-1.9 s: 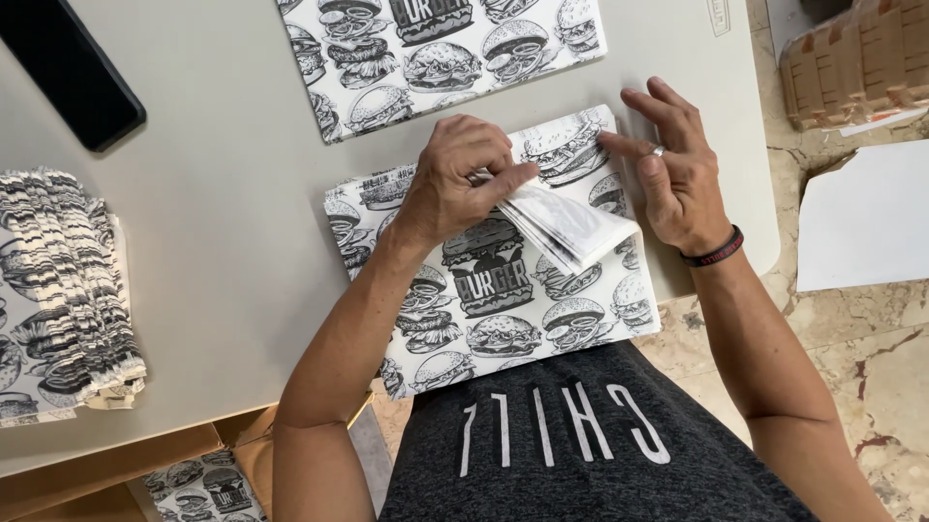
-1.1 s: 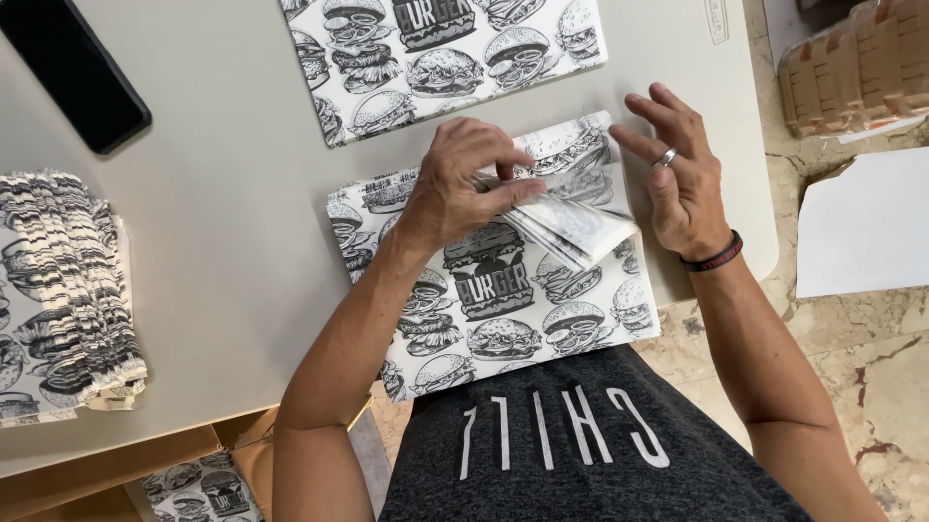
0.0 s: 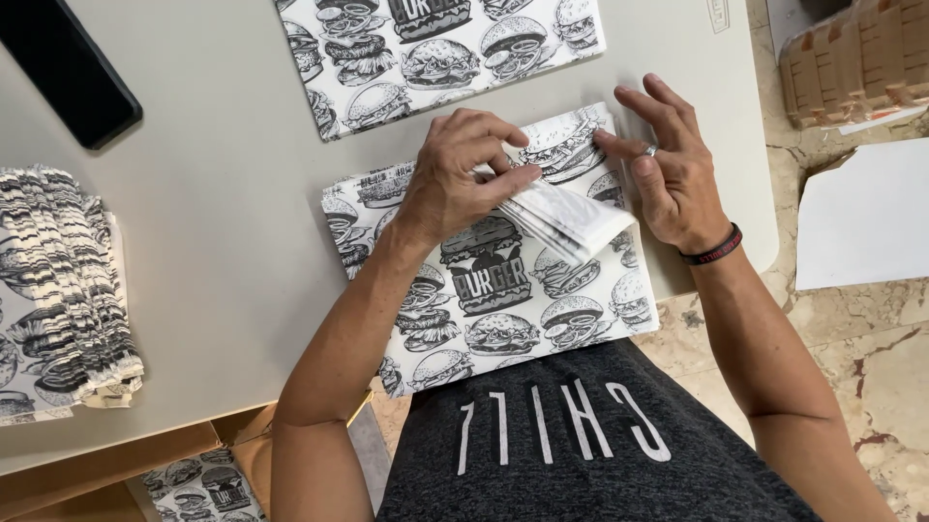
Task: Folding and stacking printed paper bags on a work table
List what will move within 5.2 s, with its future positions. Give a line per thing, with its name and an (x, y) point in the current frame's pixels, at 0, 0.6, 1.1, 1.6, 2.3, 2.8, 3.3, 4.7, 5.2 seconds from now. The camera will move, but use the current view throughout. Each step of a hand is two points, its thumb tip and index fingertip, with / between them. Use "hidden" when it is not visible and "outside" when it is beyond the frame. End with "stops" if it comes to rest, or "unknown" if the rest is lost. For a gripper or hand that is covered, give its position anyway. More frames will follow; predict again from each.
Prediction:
left hand: (533, 174)/(507, 180) (524, 172)/(507, 178) (534, 174)/(507, 175) (533, 173)/(504, 180) (527, 172)/(508, 167) (534, 174)/(506, 178) (529, 170)/(506, 181) (537, 176)/(514, 135) (530, 168)/(503, 176)
right hand: (642, 163)/(598, 142) (658, 157)/(606, 138) (640, 178)/(589, 147) (639, 165)/(596, 141) (661, 157)/(608, 135) (632, 175)/(586, 147) (642, 160)/(599, 141) (660, 165)/(606, 133) (629, 170)/(588, 141)

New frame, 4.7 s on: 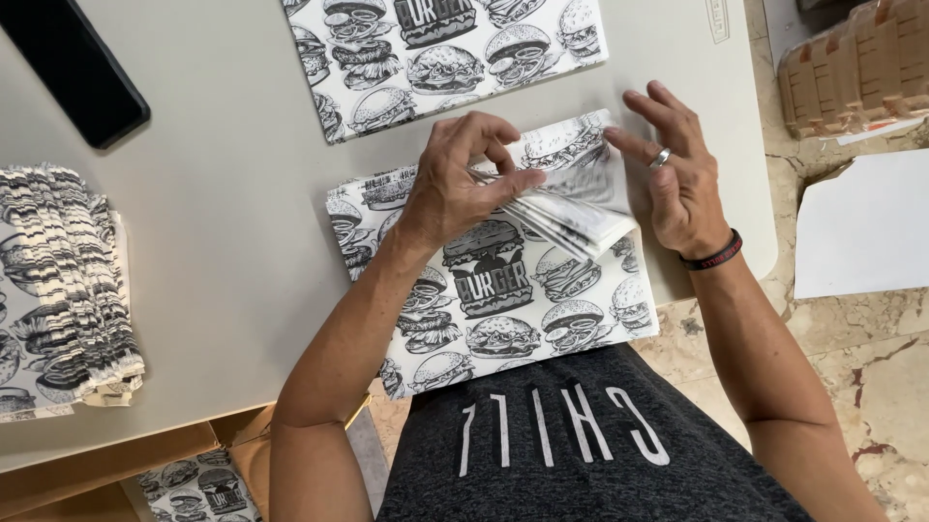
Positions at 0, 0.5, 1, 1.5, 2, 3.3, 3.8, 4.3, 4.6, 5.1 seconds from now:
left hand: (539, 181)/(517, 140) (533, 173)/(506, 180) (533, 176)/(509, 176) (534, 177)/(523, 168) (535, 185)/(534, 174) (533, 189)/(518, 199) (537, 187)/(526, 172) (540, 185)/(536, 146) (535, 176)/(533, 162) (539, 194)/(511, 195)
right hand: (661, 171)/(608, 139) (631, 176)/(590, 147) (643, 182)/(608, 164) (612, 185)/(609, 184) (592, 186)/(610, 198) (634, 184)/(601, 149) (631, 191)/(588, 154) (601, 188)/(610, 191) (637, 208)/(594, 208) (625, 174)/(595, 150)

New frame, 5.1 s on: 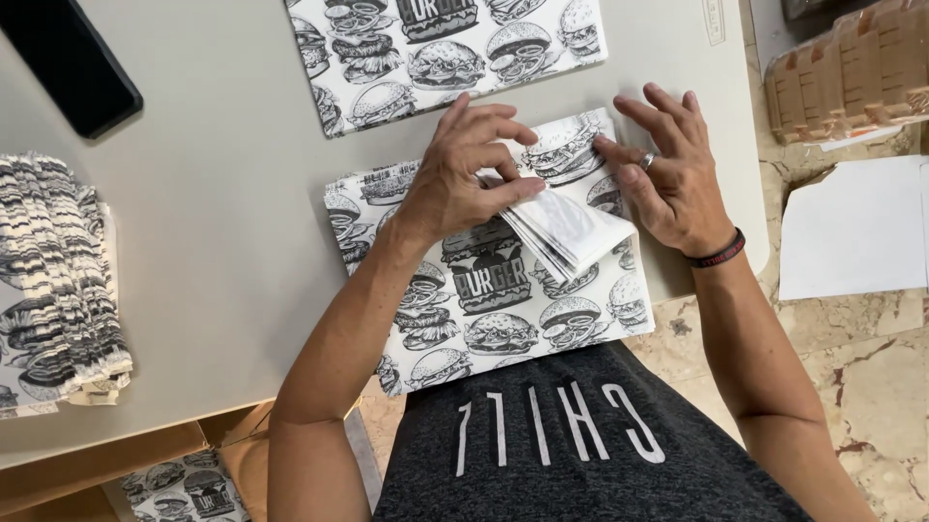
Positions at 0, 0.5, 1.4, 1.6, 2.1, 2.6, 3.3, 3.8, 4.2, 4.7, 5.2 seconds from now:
left hand: (540, 190)/(512, 191) (539, 193)/(522, 183) (540, 186)/(521, 183) (541, 186)/(525, 140) (541, 183)/(513, 183) (541, 179)/(527, 168) (538, 179)/(545, 156) (530, 179)/(524, 180) (539, 166)/(549, 139) (542, 174)/(540, 152) (539, 183)/(528, 168)
right hand: (627, 171)/(595, 147) (670, 164)/(619, 128) (631, 178)/(589, 147) (663, 161)/(616, 125) (633, 168)/(595, 144) (617, 171)/(630, 123) (603, 170)/(613, 179) (608, 164)/(611, 173) (604, 203)/(609, 202) (651, 170)/(637, 144) (663, 173)/(633, 114)

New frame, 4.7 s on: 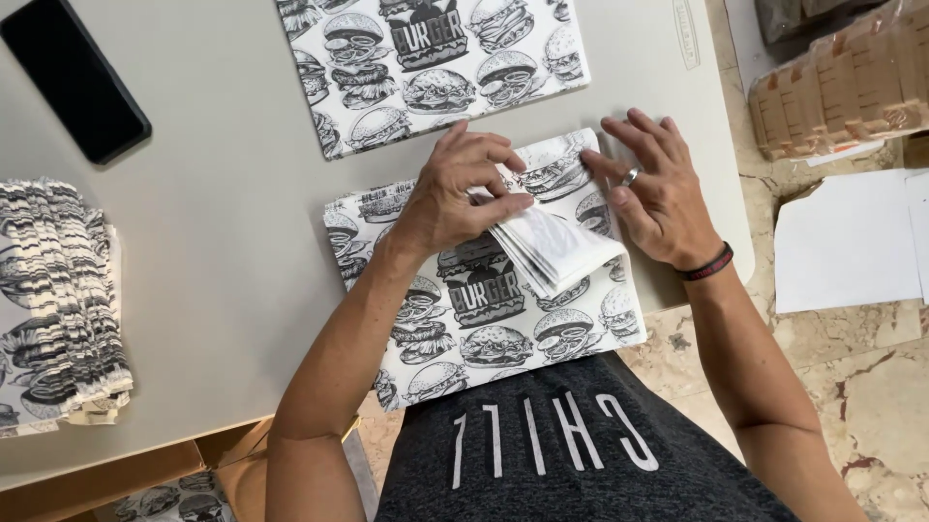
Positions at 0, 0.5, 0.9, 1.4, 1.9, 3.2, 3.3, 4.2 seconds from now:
left hand: (529, 190)/(527, 169) (527, 199)/(517, 185) (522, 199)/(521, 190) (527, 206)/(508, 204) (531, 201)/(527, 158) (531, 203)/(507, 202) stops
right hand: (631, 184)/(618, 160) (642, 186)/(612, 133) (646, 181)/(597, 151) (623, 182)/(585, 159) (621, 194)/(578, 161) stops

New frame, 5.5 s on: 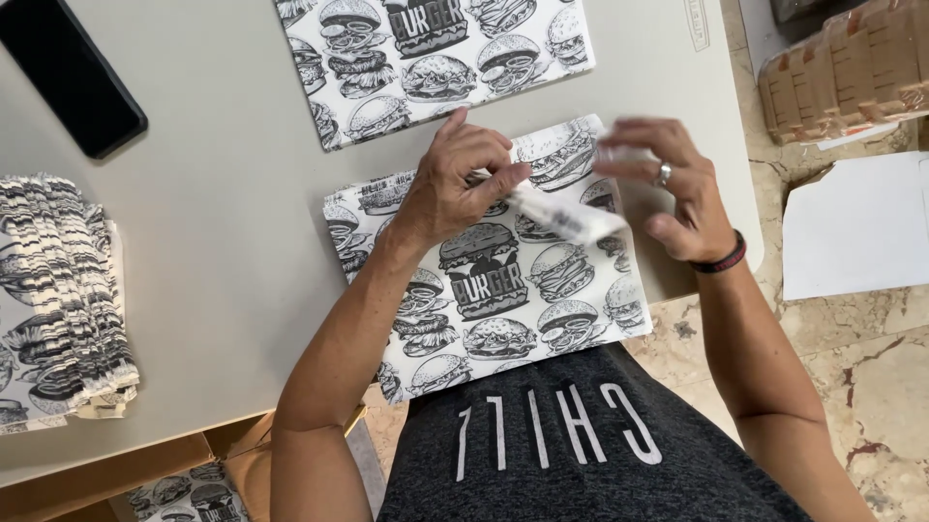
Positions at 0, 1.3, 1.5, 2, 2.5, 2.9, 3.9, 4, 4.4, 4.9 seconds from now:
left hand: (531, 173)/(508, 186) (530, 189)/(505, 189) (532, 187)/(503, 193) (534, 187)/(528, 158) (538, 191)/(532, 177) (539, 184)/(531, 179) (542, 189)/(537, 182) (542, 185)/(538, 180) (543, 186)/(541, 178) (544, 192)/(542, 187)
right hand: (649, 231)/(597, 170) (606, 177)/(615, 113) (591, 173)/(626, 91) (594, 167)/(599, 178) (580, 180)/(616, 196) (594, 194)/(600, 160) (575, 199)/(591, 182) (582, 196)/(592, 184) (582, 189)/(600, 193) (627, 186)/(641, 150)

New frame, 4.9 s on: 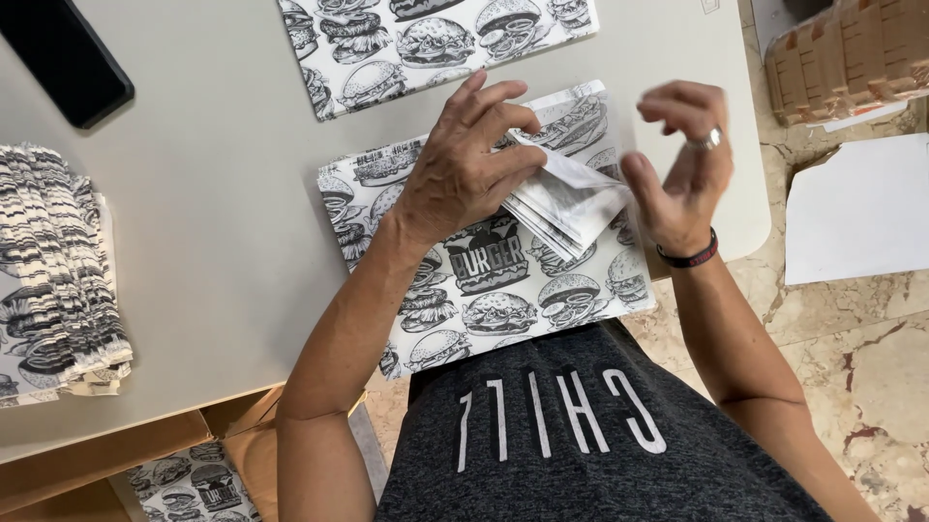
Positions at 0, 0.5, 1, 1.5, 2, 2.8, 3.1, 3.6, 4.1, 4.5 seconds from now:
bunch of burger-print paper sheets: (488, 238) (486, 239) (489, 237) (488, 239) (486, 239) (455, 264) (431, 284) (515, 265) (497, 279) (491, 166)
left hand: (542, 164)/(540, 157) (545, 164)/(549, 139) (543, 169)/(538, 157) (557, 146)/(562, 123) (342, 264)/(297, 228) (331, 305)/(323, 278) (303, 312)/(311, 306) (317, 351)/(301, 328) (325, 330)/(313, 270) (342, 254)/(333, 253)
right hand: (628, 152)/(644, 114) (579, 170)/(599, 173) (617, 152)/(612, 143) (582, 249)/(580, 172) (579, 169)/(582, 160) (542, 224)/(559, 243) (513, 234)/(527, 259) (681, 241)/(641, 209) (642, 198)/(627, 196) (630, 174)/(643, 118)

